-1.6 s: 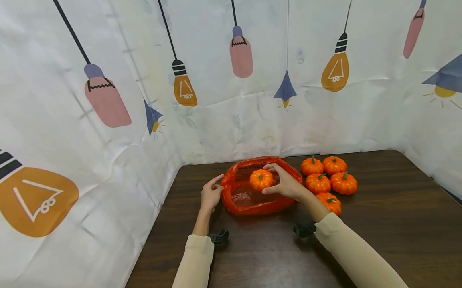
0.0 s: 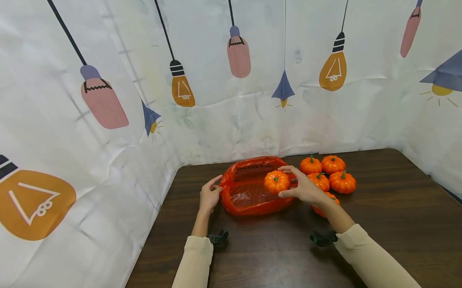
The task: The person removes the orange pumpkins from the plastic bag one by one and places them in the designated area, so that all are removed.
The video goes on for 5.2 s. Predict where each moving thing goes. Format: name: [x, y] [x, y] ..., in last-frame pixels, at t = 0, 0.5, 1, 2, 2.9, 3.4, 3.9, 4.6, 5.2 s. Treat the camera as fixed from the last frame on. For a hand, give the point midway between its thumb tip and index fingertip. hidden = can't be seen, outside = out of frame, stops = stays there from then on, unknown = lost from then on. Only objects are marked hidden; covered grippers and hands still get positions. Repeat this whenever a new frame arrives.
small orange pumpkin: [276, 182] [287, 182] [300, 182] [331, 183] [350, 190] [354, 195] [354, 201] stops
right hand: [273, 182] [283, 182] [299, 181] [330, 182] [350, 190] [354, 195] [353, 201] stops

